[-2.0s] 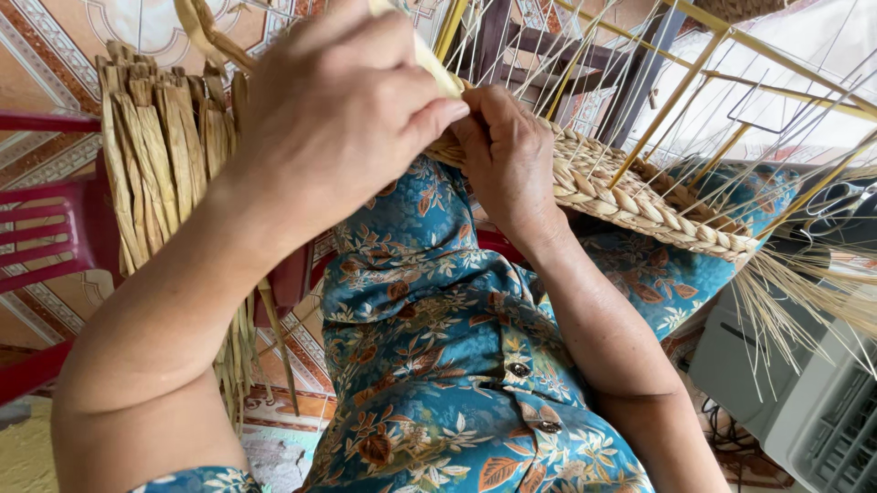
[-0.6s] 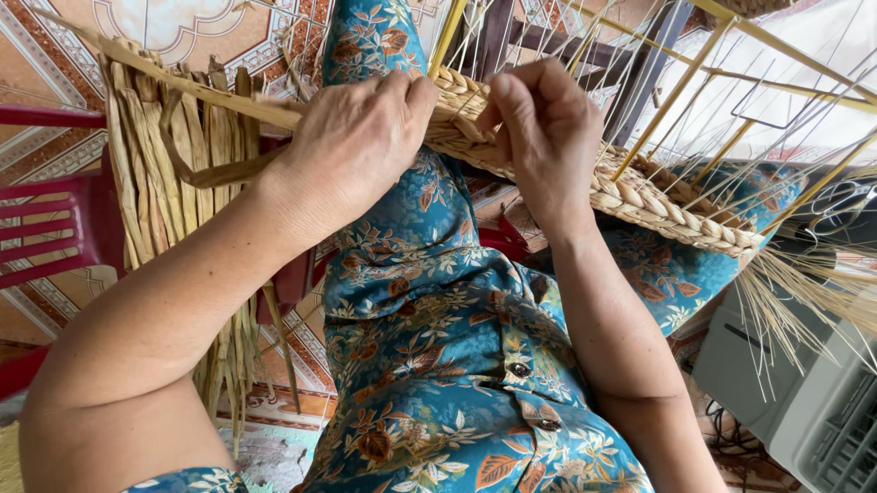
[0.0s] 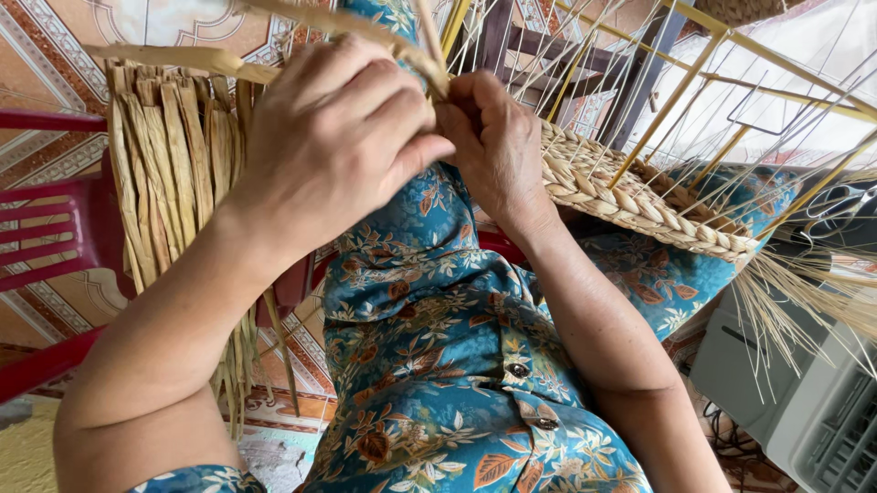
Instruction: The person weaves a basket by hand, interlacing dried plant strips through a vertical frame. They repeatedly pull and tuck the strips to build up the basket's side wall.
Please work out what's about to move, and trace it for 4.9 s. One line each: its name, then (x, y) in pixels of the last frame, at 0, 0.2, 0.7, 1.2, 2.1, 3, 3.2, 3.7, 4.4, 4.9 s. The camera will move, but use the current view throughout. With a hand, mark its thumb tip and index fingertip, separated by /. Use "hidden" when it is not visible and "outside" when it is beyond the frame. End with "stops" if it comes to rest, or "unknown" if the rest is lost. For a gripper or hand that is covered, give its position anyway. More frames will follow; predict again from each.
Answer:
woven basket with yellow wire frame: (623, 157) (627, 151) (631, 150) (631, 154) (630, 148) (639, 145) (635, 142) (636, 144) (627, 156) (622, 154)
long twisted tan plant strip: (233, 66) (220, 220) (333, 256) (333, 256) (333, 256) (333, 256) (333, 256) (244, 141) (192, 68) (216, 196)
long pale plant strip: (349, 25) (443, 31) (434, 13) (487, 23) (397, 1) (317, 66) (318, 58) (291, 25) (341, 27) (459, 41)
left hand: (436, 146)/(409, 106) (410, 145)/(400, 128) (429, 63)/(460, 59) (441, 69)/(462, 64) (374, 3)/(385, 26) (228, 0)/(272, 25) (346, 140)/(351, 148) (427, 131)/(407, 103) (417, 86)/(414, 76) (434, 81)/(446, 82)
right hand: (442, 102)/(452, 97) (453, 93)/(461, 88) (452, 82)/(460, 91) (440, 95)/(447, 97) (525, 141)/(511, 132) (439, 74)/(437, 58) (400, 96)/(435, 70) (378, 75)/(401, 58) (389, 100)/(392, 80) (481, 67)/(474, 42)

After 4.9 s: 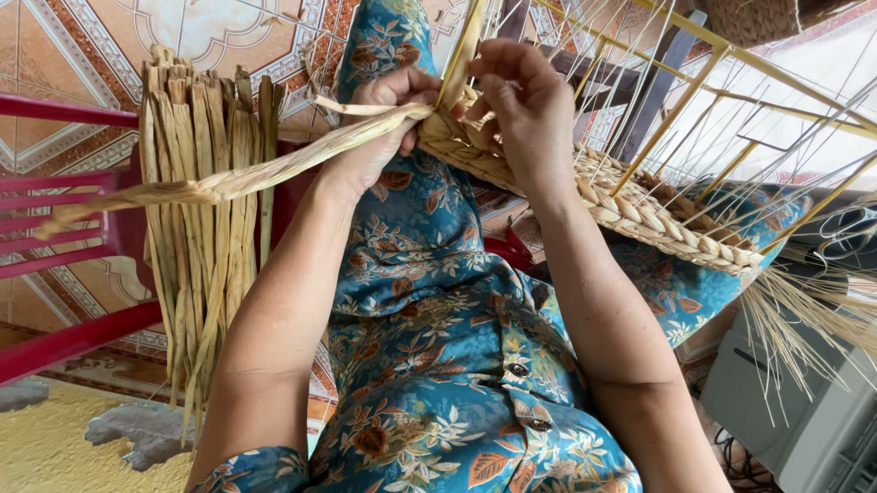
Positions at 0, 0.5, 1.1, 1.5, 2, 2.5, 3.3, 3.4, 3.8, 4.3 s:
long twisted tan plant strip: (226, 186) (211, 152) (202, 57) (234, 194) (317, 282) (635, 211) (654, 191) (650, 207) (650, 206) (667, 209)
long pale plant strip: (466, 48) (483, 46) (500, 84) (514, 121) (514, 319) (497, 327) (501, 329) (499, 326) (510, 333) (675, 285)
left hand: (441, 86)/(453, 87) (442, 122)/(451, 113) (436, 107)/(438, 109) (433, 106)/(430, 88) (428, 116)/(441, 107) (461, 118)/(458, 112) (474, 132)/(481, 124) (478, 124)/(479, 122) (473, 103)/(477, 105) (486, 123)/(491, 115)
right hand: (487, 74)/(480, 49) (461, 90)/(475, 81) (493, 159)/(484, 144) (491, 215)/(482, 207) (491, 321)/(494, 310) (513, 186)/(494, 164) (500, 150)/(526, 122) (501, 150)/(520, 133) (510, 200)/(474, 179) (534, 128)/(536, 123)

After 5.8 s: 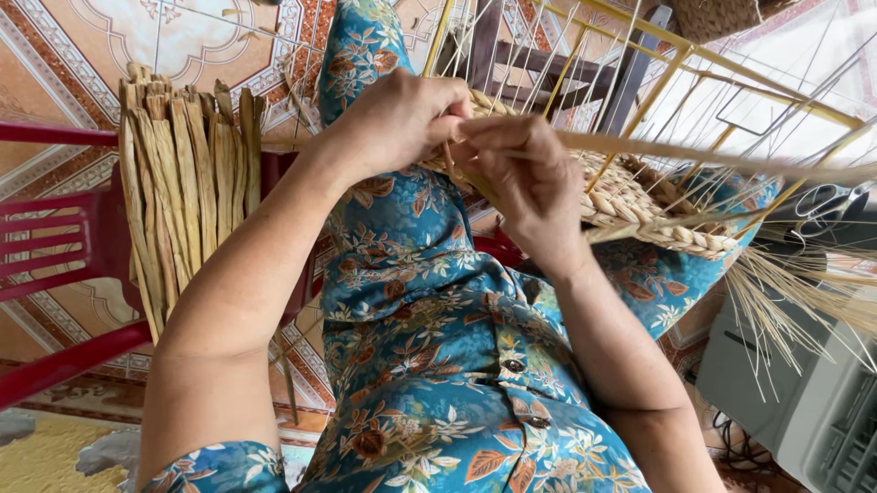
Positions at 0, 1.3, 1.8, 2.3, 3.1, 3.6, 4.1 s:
long twisted tan plant strip: (610, 233) (519, 234) (532, 249) (521, 240) (532, 136) (642, 165) (542, 168)
long pale plant strip: (658, 151) (629, 279) (656, 182) (644, 193) (678, 221) (662, 226) (560, 232)
left hand: (461, 124)/(458, 120) (467, 116)/(453, 124) (458, 107)/(459, 123) (437, 103)/(440, 97) (478, 143)/(479, 135) (460, 124)/(474, 110) (478, 140)/(484, 139)
right hand: (494, 141)/(492, 136) (521, 176)/(527, 121) (583, 180)/(564, 172) (544, 215)/(526, 210) (512, 142)/(515, 144) (513, 122)/(506, 111) (551, 170)/(581, 140)

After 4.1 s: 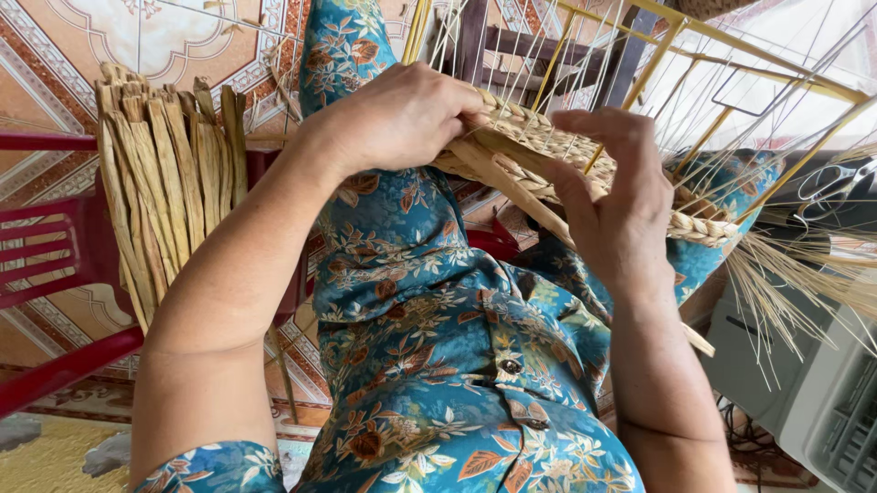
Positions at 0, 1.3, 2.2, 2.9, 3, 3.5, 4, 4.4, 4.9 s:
long twisted tan plant strip: (534, 159) (658, 211) (529, 281) (536, 293) (515, 234) (683, 222) (678, 202) (678, 151) (543, 170)
long pale plant strip: (555, 223) (617, 64) (564, 161) (598, 197) (599, 196) (550, 183) (657, 261) (640, 245) (556, 199)
left hand: (469, 131)/(475, 130) (493, 130)/(479, 121) (507, 144)/(518, 134) (498, 113)/(489, 100) (501, 118)/(493, 108) (508, 136)/(500, 139) (508, 170)/(500, 156) (494, 147)/(494, 138) (510, 154)/(517, 153)
right hand: (543, 162)/(573, 130) (527, 144)/(524, 138) (552, 177)/(579, 150) (515, 246)/(535, 217) (513, 244)/(522, 222) (524, 190)/(544, 157) (540, 163)/(538, 156) (539, 133)/(540, 142) (559, 186)/(582, 158)

